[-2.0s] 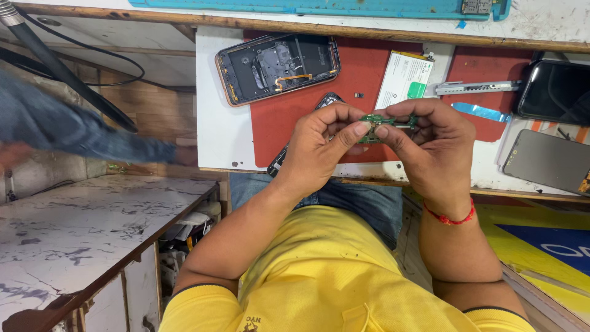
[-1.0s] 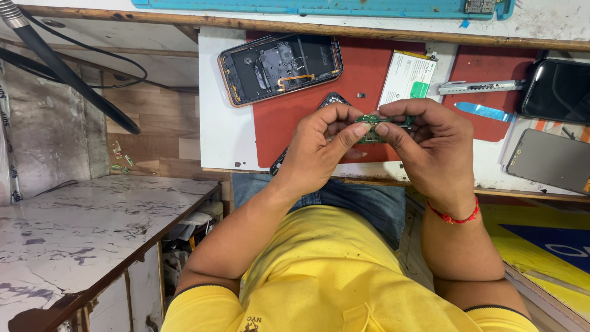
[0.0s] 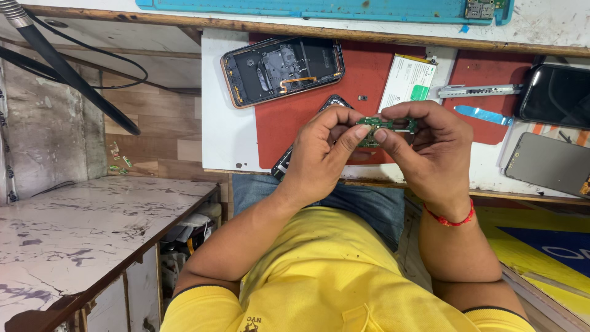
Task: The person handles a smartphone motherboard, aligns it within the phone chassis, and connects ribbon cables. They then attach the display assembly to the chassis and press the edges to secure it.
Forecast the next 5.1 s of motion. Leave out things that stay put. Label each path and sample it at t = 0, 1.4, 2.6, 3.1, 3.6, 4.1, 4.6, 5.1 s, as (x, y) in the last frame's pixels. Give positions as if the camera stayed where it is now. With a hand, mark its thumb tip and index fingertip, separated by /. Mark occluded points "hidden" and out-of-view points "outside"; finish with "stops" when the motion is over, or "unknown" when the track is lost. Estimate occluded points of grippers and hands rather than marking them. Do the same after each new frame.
green motherboard: (383, 129) (386, 132) (386, 134) (385, 130) (386, 129) (384, 129) (368, 136) (292, 115)
left hand: (362, 129)/(366, 126) (364, 136)/(367, 131) (362, 138)/(365, 134) (362, 136)/(363, 132) (362, 139)/(367, 133) (352, 132)/(366, 128) (348, 141)/(352, 137) (269, 118)/(275, 115)
right hand: (379, 133)/(387, 114) (390, 133)/(397, 113) (387, 135)/(400, 109) (381, 136)/(400, 109) (379, 132)/(402, 110) (379, 127)/(401, 107) (361, 136)/(379, 117) (374, 104)/(371, 95)

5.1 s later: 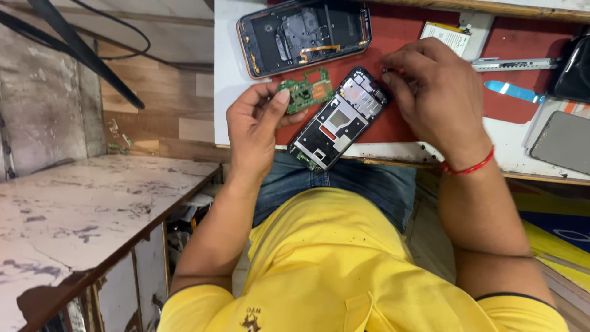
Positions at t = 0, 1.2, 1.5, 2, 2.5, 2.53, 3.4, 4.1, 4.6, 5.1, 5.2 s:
green motherboard: (306, 91) (348, 104) (357, 101) (361, 94) (398, 57) (400, 57) (390, 54) (369, 105) stops
tiny black camera module: (387, 71) (398, 74) (385, 90) (395, 86) (421, 83) (419, 83) (420, 83) (385, 102) (381, 107) hidden hidden
left hand: (281, 94)/(287, 91) (327, 102)/(328, 98) (336, 101)/(339, 97) (342, 92)/(344, 89) (388, 60)/(386, 52) (387, 62)/(386, 53) (378, 55)/(376, 48) (368, 112)/(372, 87) stops
right hand: (394, 80)/(392, 71) (405, 78)/(407, 77) (388, 97)/(392, 85) (401, 93)/(403, 83) (419, 90)/(430, 85) (419, 90)/(429, 85) (420, 89)/(426, 81) (391, 108)/(392, 95) (387, 110)/(389, 100) (385, 107)/(396, 98) (385, 106)/(398, 96)

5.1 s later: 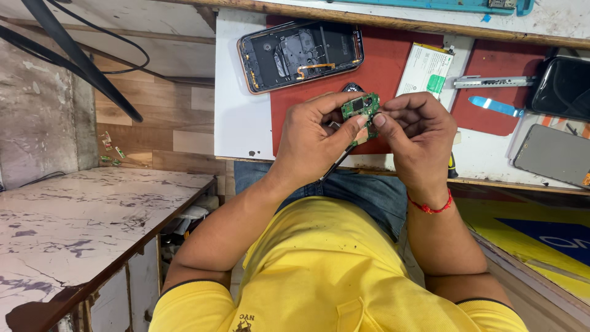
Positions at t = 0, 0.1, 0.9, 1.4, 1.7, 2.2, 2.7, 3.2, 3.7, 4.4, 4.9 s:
green motherboard: (362, 115) (363, 116) (361, 119) (356, 109) (398, 87) (401, 81) (380, 69) (386, 70) stops
black phone rim frame with orange ribbon cable: (301, 54) (301, 54) (301, 54) (301, 54) (301, 54) (301, 54) (301, 54) (301, 54) (303, 51) (305, 70) (313, 63)
copper-edged phone back cover: (301, 55) (301, 55) (301, 55) (301, 55) (301, 55) (301, 55) (301, 55) (301, 55) (303, 52) (306, 71) (311, 66)
dark board cover plate with graphite film: (298, 51) (298, 51) (298, 51) (298, 51) (298, 51) (298, 51) (298, 51) (298, 51) (301, 46) (303, 67) (307, 66)
left hand: (363, 118)/(366, 95) (363, 119)/(367, 97) (362, 126)/(365, 103) (350, 116)/(351, 96) (287, 96)/(272, 70) (327, 128)/(304, 90) (336, 162)/(323, 108) (341, 158)/(334, 105) (292, 94)/(284, 71) (297, 110)/(284, 74) (296, 110)/(294, 61)
right hand: (380, 116)/(390, 108) (380, 116)/(392, 107) (379, 116)/(412, 112) (377, 115)/(385, 104) (418, 96)/(429, 88) (425, 90)/(431, 81) (402, 79)/(407, 74) (398, 124)/(403, 117) (387, 122)/(393, 115) (365, 132)/(369, 122) (364, 127)/(370, 118)

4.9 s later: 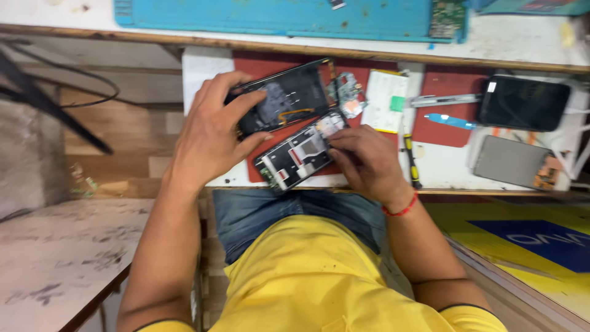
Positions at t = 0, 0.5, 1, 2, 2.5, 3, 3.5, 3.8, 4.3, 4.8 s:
green motherboard: (348, 94) (348, 94) (348, 94) (348, 94) (348, 94) (348, 94) (348, 94) (348, 94) (361, 103) (348, 123)
black phone rim frame with orange ribbon cable: (278, 98) (278, 84) (236, 67) (239, 63) (260, 96) (263, 105) stops
dark board cover plate with graphite film: (275, 99) (271, 102) (268, 107) (282, 101) (291, 98) stops
tiny black camera module: hidden hidden hidden hidden hidden (359, 145) (368, 134) (380, 125) (383, 123) (369, 132)
left hand: (267, 139)/(262, 95) (228, 70)/(231, 62) (180, 60)/(182, 51) (183, 60)/(182, 51) (217, 85)/(219, 79) (270, 102)/(263, 90) (345, 118)/(334, 85) (354, 116)/(335, 95) (362, 111)/(357, 96) (353, 118)/(361, 89)
right hand: (333, 152)/(337, 144) (325, 145)/(313, 138) (271, 116)/(275, 85) (230, 115)/(228, 104) (354, 143)/(359, 136) (362, 152)/(367, 141) (371, 136)/(381, 131) (381, 129)/(387, 125) (384, 131)/(390, 119) (374, 134)/(372, 124)

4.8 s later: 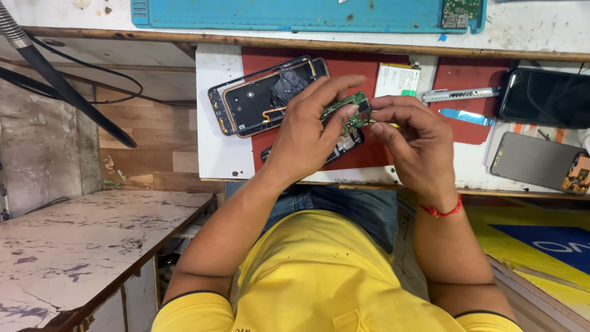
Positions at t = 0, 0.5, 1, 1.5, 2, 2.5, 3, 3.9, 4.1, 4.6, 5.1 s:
green motherboard: (348, 113) (342, 116) (341, 116) (342, 117) (336, 124) (342, 125) (350, 127) (347, 132) (348, 133) (358, 134) (360, 137)
tiny black camera module: (372, 122) (363, 122) (360, 122) (361, 122) (355, 126) hidden hidden hidden hidden hidden hidden
left hand: (352, 107)/(359, 76) (346, 127)/(346, 106) (346, 125)/(346, 107) (350, 129)/(349, 110) (346, 127)/(343, 106) (349, 129)/(344, 113) (349, 130)/(351, 119) (352, 138)/(345, 102) (351, 138)/(347, 112) (347, 138)/(350, 131) (348, 142)/(352, 134)
right hand: (376, 123)/(374, 113) (372, 126)/(367, 117) (368, 126)/(364, 115) (367, 125)/(365, 117) (362, 132)/(361, 122) (362, 132)/(379, 112) (367, 133)/(385, 105) (364, 141)/(392, 108) (362, 138)/(385, 112) (364, 139)/(386, 110) (370, 143)/(390, 115)

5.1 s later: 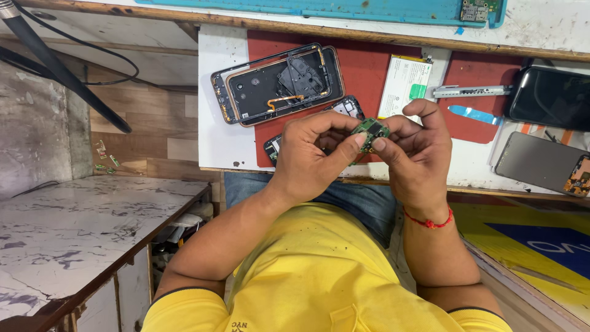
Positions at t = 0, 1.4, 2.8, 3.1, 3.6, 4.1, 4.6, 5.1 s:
green motherboard: (370, 134) (405, 93) (349, 118) (349, 117) (358, 116) (357, 121) (358, 121) (366, 121)
left hand: (359, 139)/(364, 130) (269, 110)/(261, 101) (326, 126)/(342, 114) (319, 122)/(339, 115) (326, 126)/(349, 114) (325, 128)/(346, 119) (327, 129)/(348, 121) (331, 139)/(340, 116)
right hand: (380, 141)/(404, 112) (421, 110)/(435, 100) (387, 126)/(395, 127) (398, 128)/(404, 133) (383, 134)/(384, 129) (382, 132)/(382, 126) (382, 133)/(383, 127) (394, 130)/(393, 126)

